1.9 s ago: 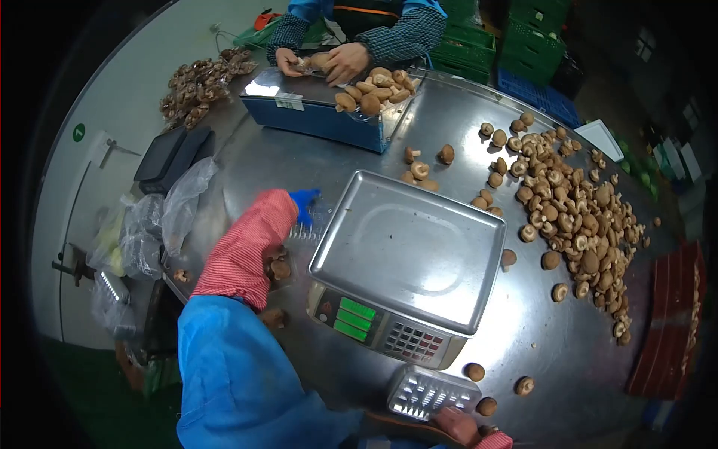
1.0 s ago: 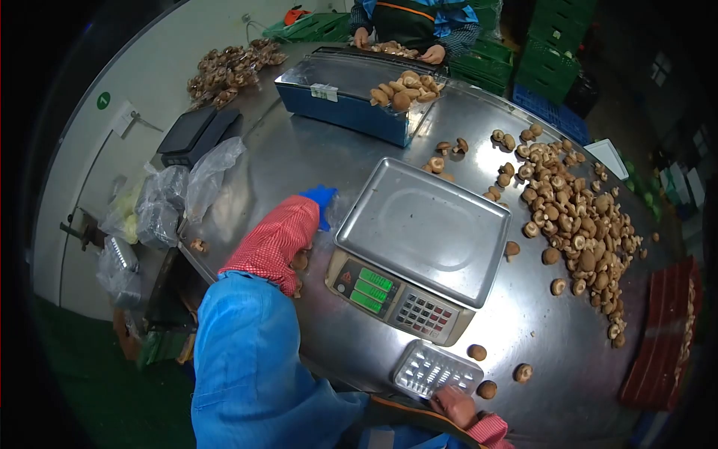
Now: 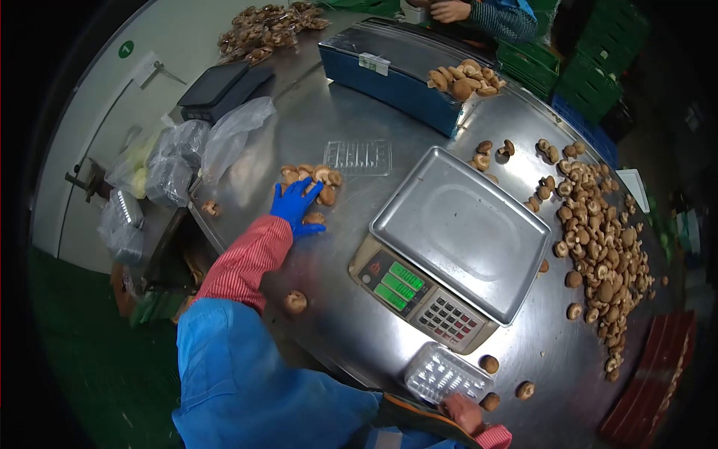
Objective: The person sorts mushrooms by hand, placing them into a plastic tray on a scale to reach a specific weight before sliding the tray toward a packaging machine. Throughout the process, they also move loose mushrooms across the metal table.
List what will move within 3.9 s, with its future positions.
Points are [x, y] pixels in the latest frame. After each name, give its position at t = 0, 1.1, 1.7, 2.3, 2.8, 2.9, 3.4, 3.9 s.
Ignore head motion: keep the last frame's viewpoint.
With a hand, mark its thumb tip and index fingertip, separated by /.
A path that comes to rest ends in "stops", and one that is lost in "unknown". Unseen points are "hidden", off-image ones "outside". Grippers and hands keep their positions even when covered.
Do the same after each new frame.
clear plastic tray: [358, 157] [358, 157] [365, 147] [404, 105] [596, 331] [582, 336] [600, 320] [582, 325]
clear tray filled with mushrooms: [311, 183] [307, 166] stops
brown mushroom: [314, 220] [311, 225] [350, 235] stops
bunch of brown mushrooms: hidden hidden hidden hidden hidden hidden [595, 284] [581, 314]
left hand: [320, 231]/[319, 185] [316, 229]/[304, 214] [387, 153]/[376, 128] [384, 111]/[385, 101] [571, 304]/[574, 296] [580, 306]/[581, 290] [578, 284]/[591, 241] [582, 350]/[593, 305]
right hand: [441, 410]/[446, 406] [438, 413]/[442, 405] [441, 409]/[447, 402] [446, 408]/[450, 403] [580, 338]/[583, 325] [585, 345]/[584, 337] [603, 330]/[602, 327] [593, 330]/[585, 325]

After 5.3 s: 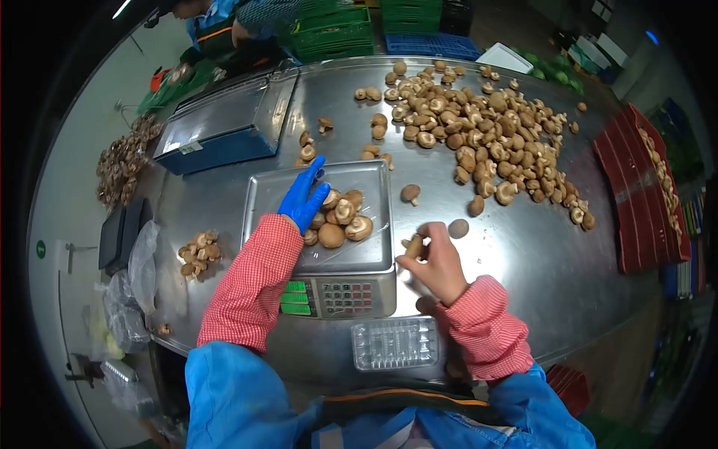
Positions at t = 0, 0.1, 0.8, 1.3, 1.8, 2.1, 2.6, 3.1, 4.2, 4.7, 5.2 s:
clear plastic tray: [341, 221] [340, 221] [342, 225] [340, 227] [304, 215] [252, 143] [236, 82] stops
bunch of brown mushrooms: [339, 218] [338, 217] [335, 220] [335, 221] [305, 210] [252, 138] [240, 80] stops
brown mushroom: [414, 247] [389, 230] [373, 213] [373, 213] [350, 206] [286, 123] hidden hidden hidden hidden hidden
clear plastic tray: hidden hidden hidden hidden hidden hidden [396, 345] [396, 343] [448, 301] [540, 222] [492, 200]
left hand: [329, 187]/[325, 165] [322, 189]/[321, 169] [267, 228]/[270, 223] [308, 251]/[298, 249] [285, 232]/[282, 222] [244, 164]/[240, 161] [236, 153]/[248, 156] [285, 247]/[295, 240] [432, 295]/[435, 286] [456, 204]/[443, 155] [494, 214]/[474, 167]
right hand: [403, 258]/[423, 233] [379, 239]/[399, 213] [417, 329]/[424, 327] [414, 375]/[413, 369] [413, 374]/[411, 368] [412, 375]/[409, 369] [412, 374]/[410, 368] [412, 376]/[413, 370] [465, 343]/[482, 327] [549, 225]/[549, 221] [511, 190]/[504, 189]

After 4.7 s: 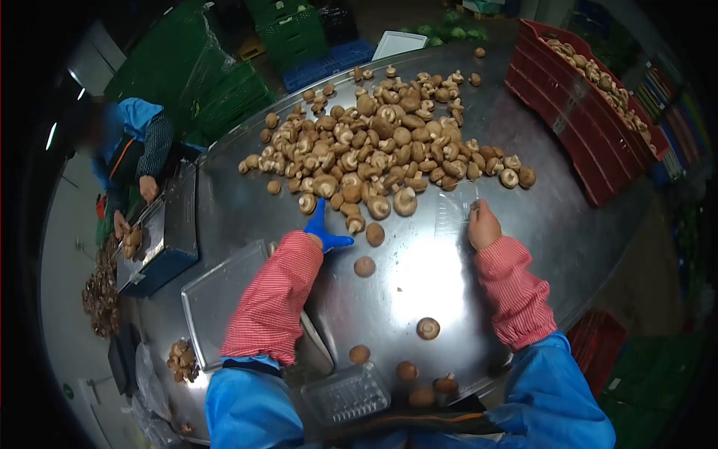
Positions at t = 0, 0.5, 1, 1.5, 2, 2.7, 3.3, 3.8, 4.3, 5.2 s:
clear plastic tray: [458, 213] [391, 217] [409, 261] [364, 293] [251, 308] [247, 311] [242, 314] [177, 265] [151, 248] [151, 248]
bunch of brown mushrooms: [376, 196] [380, 210] [404, 250] [362, 284] [251, 302] [245, 304] [240, 309] [176, 260] [151, 246] [151, 246]
clear plastic tray: hidden hidden hidden hidden hidden hidden hidden hidden [363, 389] [415, 305]
left hand: [352, 242]/[322, 198] [393, 235]/[355, 195] [378, 246]/[341, 222] [337, 260]/[341, 247] [236, 289]/[237, 271] [245, 351]/[239, 350] [235, 342]/[234, 332] [178, 298]/[177, 286] [161, 275]/[168, 271] [376, 298]/[372, 272]
right hand: [469, 212]/[469, 207] [405, 197]/[401, 199] [433, 244]/[418, 242] [390, 284]/[378, 282] [280, 339]/[285, 323] [368, 422]/[366, 417] [367, 420]/[363, 414] [367, 421]/[366, 415] [374, 420]/[368, 413] [431, 299]/[426, 289]

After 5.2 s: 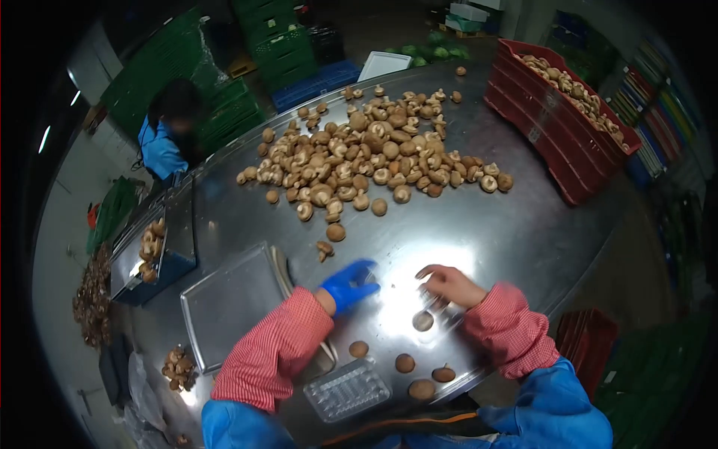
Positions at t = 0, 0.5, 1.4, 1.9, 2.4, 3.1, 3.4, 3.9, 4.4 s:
clear plastic tray: [409, 297] [442, 188] [404, 255] [383, 293] [276, 306] [249, 314] [249, 312] [239, 319] [239, 310]
bunch of brown mushrooms: [413, 171] [410, 176] [400, 243] [382, 291] [269, 303] [242, 309] [247, 310] [238, 317] [237, 305]
brown mushroom: hidden hidden hidden [330, 263] [330, 263] [330, 263] [327, 261] [273, 300] [267, 292]
left hand: [375, 289]/[370, 267] [367, 229]/[336, 188] [386, 244]/[379, 230] [356, 259]/[355, 255] [265, 283]/[263, 268] [211, 304]/[213, 290] [200, 326]/[206, 313] [222, 331]/[203, 315] [238, 318]/[216, 301]
right hand: [425, 287]/[419, 279] [456, 185]/[454, 182] [429, 243]/[415, 244] [405, 272]/[389, 270] [306, 309]/[313, 303] [236, 330]/[231, 312] [310, 272]/[310, 260] [264, 320]/[259, 291] [267, 306]/[257, 284]

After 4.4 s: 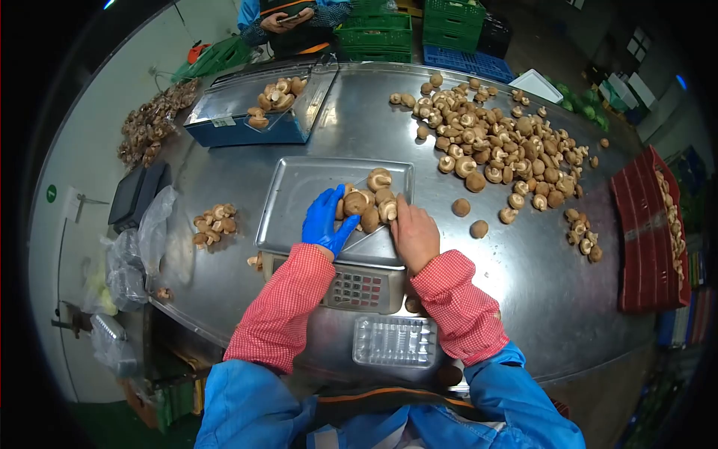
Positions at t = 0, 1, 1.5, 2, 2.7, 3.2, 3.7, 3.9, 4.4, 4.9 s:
clear plastic tray: [365, 210] [361, 210] [347, 213] [296, 169] [291, 132] [280, 102] stops
bunch of brown mushrooms: [366, 203] [360, 204] [348, 209] [296, 164] [291, 128] [280, 97] stops
brown mushroom: [388, 210] [391, 214] [370, 222] [317, 167] [313, 126] [299, 90] hidden hidden hidden hidden
clear plastic tray: hidden hidden hidden [395, 341] [389, 338] [411, 315] [473, 289] [505, 287] [551, 207] [517, 216]
bunch of brown mushrooms: hidden hidden hidden hidden hidden hidden hidden hidden [533, 181] [514, 210]
left hand: [355, 216]/[340, 187] [332, 235]/[320, 233] [315, 228]/[312, 219] [273, 192]/[268, 185] [278, 162]/[275, 158] [268, 122]/[281, 126] [463, 269]/[466, 268] [488, 258]/[487, 223] [479, 194]/[469, 150] [512, 234]/[500, 191]
right hand: [395, 223]/[402, 198] [403, 318]/[411, 313] [407, 371]/[407, 367] [406, 374]/[406, 369] [404, 365]/[404, 356] [436, 333]/[438, 329] [480, 292]/[507, 267] [527, 277]/[527, 267] [560, 213]/[559, 209] [529, 209]/[521, 208]

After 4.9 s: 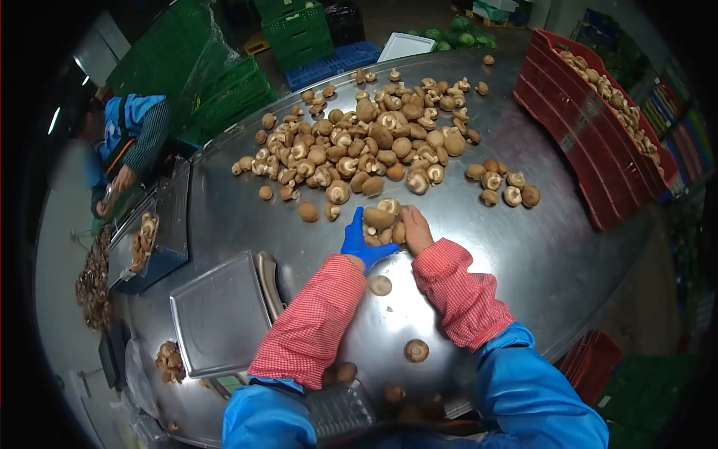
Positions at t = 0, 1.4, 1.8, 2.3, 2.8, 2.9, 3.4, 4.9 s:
clear plastic tray: [390, 228] [223, 321] [209, 335] [220, 325] [227, 323] [229, 322] [232, 318] [139, 248]
bunch of brown mushrooms: [384, 222] [230, 318] [218, 325] [218, 325] [218, 325] [218, 325] [218, 325] [135, 246]
brown mushroom: hidden [330, 355] [234, 319] [212, 314] [212, 314] [212, 314] [212, 314] [129, 243]
brown mushroom: hidden [329, 294] [329, 294] [315, 292] [230, 291] [228, 291] [235, 288] [139, 227]
clear plastic tray: hidden hidden hidden hidden hidden hidden [317, 417] [291, 404]
left hand: [396, 251]/[361, 209] [213, 295]/[210, 275] [172, 325]/[173, 309] [209, 352]/[210, 353] [222, 347]/[216, 345] [223, 346]/[217, 344] [200, 357]/[204, 357] [145, 268]/[153, 264]
right hand: [404, 208]/[397, 210] [316, 368]/[319, 352] [233, 331]/[236, 318] [311, 303]/[312, 286] [228, 292]/[224, 283] [229, 292]/[226, 280] [335, 434]/[337, 431] [315, 413]/[307, 414]

